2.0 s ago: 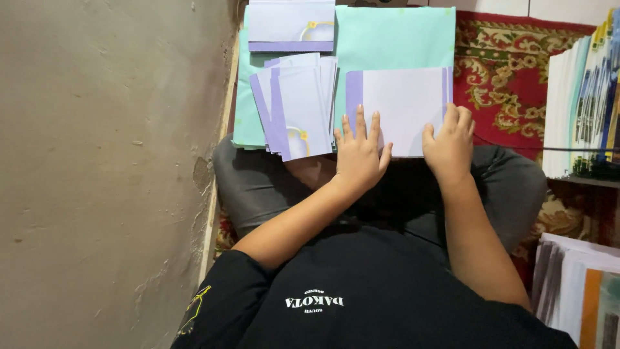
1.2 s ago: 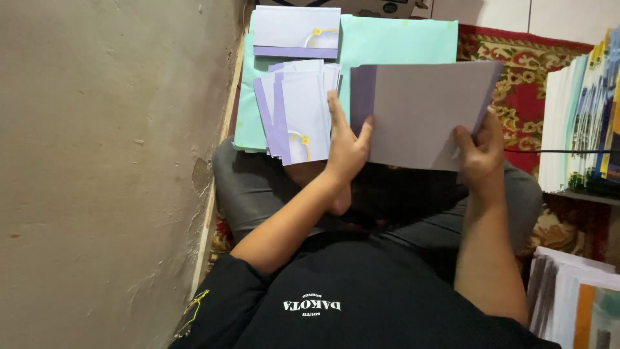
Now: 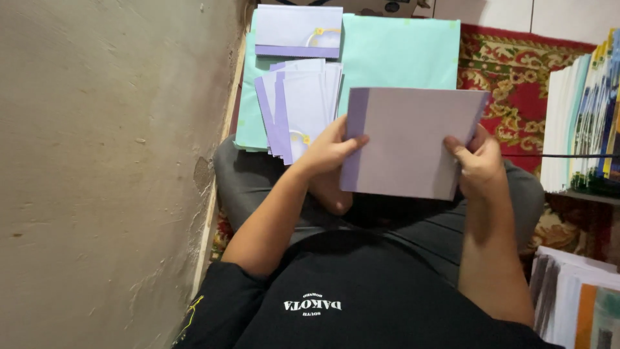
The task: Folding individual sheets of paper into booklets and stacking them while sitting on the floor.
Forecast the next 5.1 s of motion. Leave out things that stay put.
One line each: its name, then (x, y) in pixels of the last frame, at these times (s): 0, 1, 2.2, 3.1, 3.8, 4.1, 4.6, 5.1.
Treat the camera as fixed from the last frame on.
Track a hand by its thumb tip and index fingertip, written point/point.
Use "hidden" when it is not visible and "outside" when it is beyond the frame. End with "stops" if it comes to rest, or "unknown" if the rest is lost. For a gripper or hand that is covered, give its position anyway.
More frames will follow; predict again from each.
stack of unfolded lavender sheets: (410, 142) (391, 119) (423, 113) stops
lavender printed sheet: hidden hidden (415, 116) (395, 120) (393, 122) stops
left hand: (367, 139)/(370, 118) (361, 115)/(347, 100) (410, 133)/(417, 102) (405, 124)/(412, 96) (406, 111)/(411, 82) stops
right hand: (443, 137)/(453, 125) (430, 129)/(430, 126) (454, 119)/(428, 109) (421, 128)/(416, 97) (418, 123)/(411, 89) (418, 160)/(411, 128) (415, 123)/(411, 92) (414, 121)/(417, 93)

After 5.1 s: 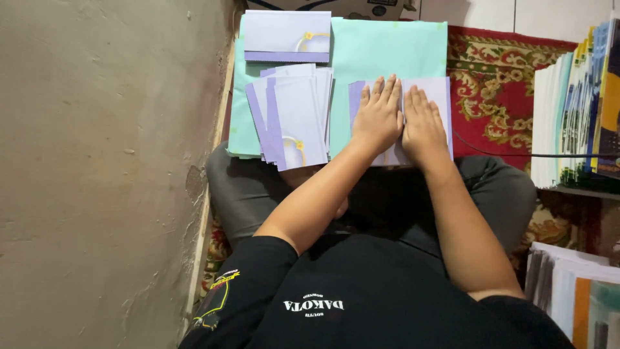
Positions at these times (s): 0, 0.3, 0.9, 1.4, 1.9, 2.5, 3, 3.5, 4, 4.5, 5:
lavender printed sheet: (382, 122) (382, 123) (382, 122) (382, 122) (386, 120) (376, 125) (294, 119) stops
lavender printed sheet: hidden hidden hidden hidden hidden hidden (399, 121) (399, 121) (405, 119) (396, 117) (383, 121)
left hand: (398, 113)/(398, 82) (405, 110)/(405, 82) (397, 108)/(399, 79) (400, 106)/(397, 78) (390, 149)/(410, 128) (374, 159)/(391, 148) (372, 159)/(374, 138) (403, 131)/(408, 99) (406, 130)/(408, 101) (393, 120)/(399, 98) (399, 117)/(400, 95)
right hand: (406, 121)/(407, 93) (409, 136)/(410, 108) (403, 106)/(404, 79) (410, 128)/(410, 98) (423, 102)/(414, 78) (421, 105)/(413, 89) (418, 103)/(418, 98) (417, 112)/(417, 95) (426, 132)/(454, 115) (405, 133)/(399, 114) (411, 144)/(402, 117)

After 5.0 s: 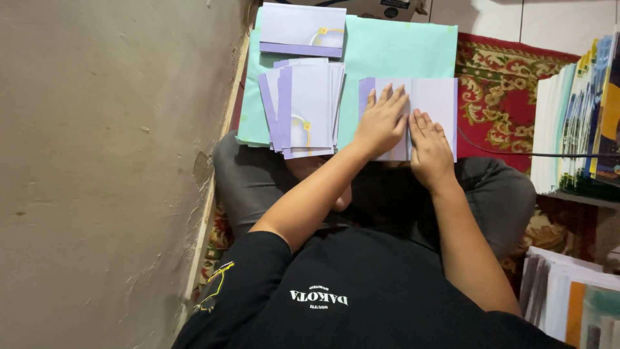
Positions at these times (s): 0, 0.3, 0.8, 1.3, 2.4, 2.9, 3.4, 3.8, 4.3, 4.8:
lavender printed sheet: (390, 119) (390, 121) (389, 119) (390, 123) (389, 121) (389, 120) (388, 121) (389, 120) (385, 124) (306, 110)
left hand: (407, 116)/(408, 95) (404, 126)/(409, 96) (409, 109)/(412, 79) (407, 112)/(408, 83) (406, 122)/(411, 97) (403, 120)/(407, 92) (400, 122)/(401, 94) (410, 140)/(421, 116) (380, 163)/(405, 146) (340, 148)/(338, 122)
right hand: (417, 143)/(409, 116) (414, 126)/(412, 96) (417, 151)/(413, 116) (413, 138)/(414, 109) (412, 125)/(415, 98) (411, 149)/(414, 122) (409, 108)/(411, 82) (425, 128)/(420, 108) (424, 128)/(422, 108) (417, 131)/(421, 110)

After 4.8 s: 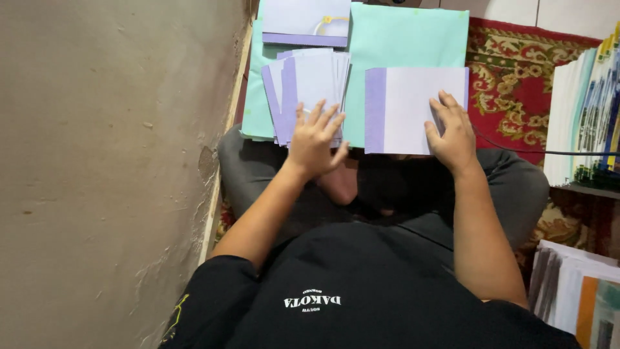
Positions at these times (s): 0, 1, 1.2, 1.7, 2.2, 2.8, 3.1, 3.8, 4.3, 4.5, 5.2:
lavender printed sheet: (416, 111) (420, 106) (412, 105) (399, 109) stops
left hand: (346, 142)/(345, 115) (421, 124)/(423, 93) (407, 110)/(409, 83) (414, 118)/(421, 85) (410, 113)/(415, 80) (410, 111)/(410, 77) (418, 101)/(425, 69) (411, 103)/(413, 73) (410, 103)/(411, 71) (417, 99)/(423, 68) (418, 97)/(422, 72)
right hand: (427, 123)/(432, 100) (446, 114)/(468, 88) (421, 128)/(417, 108) (425, 146)/(417, 114) (423, 115)/(417, 83) (427, 96)/(423, 65) (426, 132)/(424, 101) (423, 128)/(424, 97) (418, 108)/(412, 76) (422, 131)/(421, 99) (423, 127)/(424, 97)

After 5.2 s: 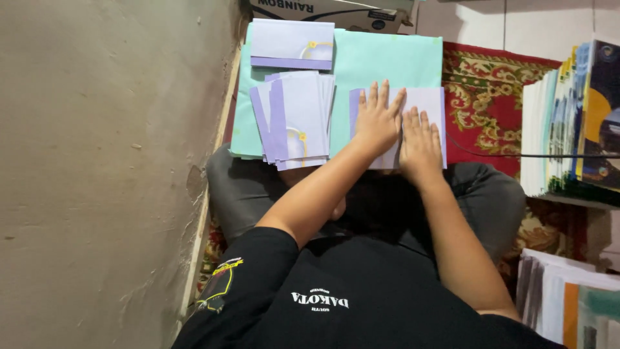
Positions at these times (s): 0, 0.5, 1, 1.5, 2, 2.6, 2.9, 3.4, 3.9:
lavender printed sheet: (380, 128) (380, 129) (382, 130) (381, 132) (380, 130) (380, 128) (378, 128) (348, 125) (301, 116)
left hand: (400, 114)/(403, 91) (398, 130)/(399, 105) (401, 118)/(404, 93) (402, 115)/(402, 90) (394, 139)/(389, 111) (398, 149)/(411, 131) (394, 186)/(404, 144) (342, 154)/(365, 132) (328, 159)/(324, 130)
right hand: (407, 142)/(406, 114) (405, 115)/(404, 90) (408, 159)/(408, 132) (408, 141)/(406, 114) (400, 122)/(395, 94) (409, 168)/(408, 143) (422, 142)/(416, 135) (412, 139)/(414, 135) (386, 146)/(411, 134)

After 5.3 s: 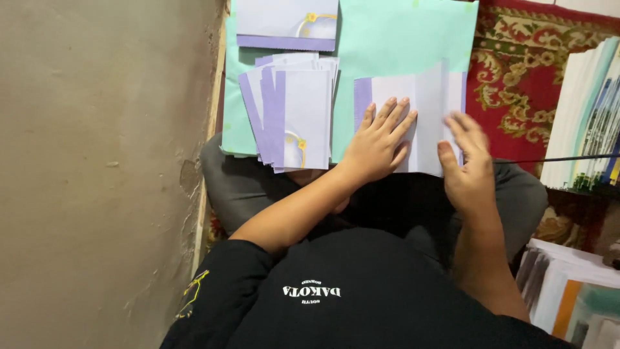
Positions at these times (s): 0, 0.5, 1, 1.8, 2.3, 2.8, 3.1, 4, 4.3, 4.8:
stack of unfolded lavender sheets: (413, 122) (413, 122) (429, 121) (425, 115) stops
lavender printed sheet: (418, 121) (402, 124) (400, 123) (388, 123) stops
left hand: (407, 146)/(416, 112) (390, 130)/(398, 105) (383, 130)/(384, 100) (404, 107)/(397, 74) (407, 108)/(405, 72) (403, 107)/(405, 74) (403, 108)/(407, 74) (402, 106)/(401, 72) (402, 106)/(401, 72) (411, 95)/(414, 63)
right hand: (440, 145)/(446, 118) (407, 140)/(407, 117) (480, 151)/(477, 111) (420, 140)/(410, 108) (421, 142)/(409, 111) (417, 123)/(412, 90) (419, 141)/(416, 108) (411, 111)/(404, 78) (418, 159)/(412, 126) (417, 147)/(419, 111)

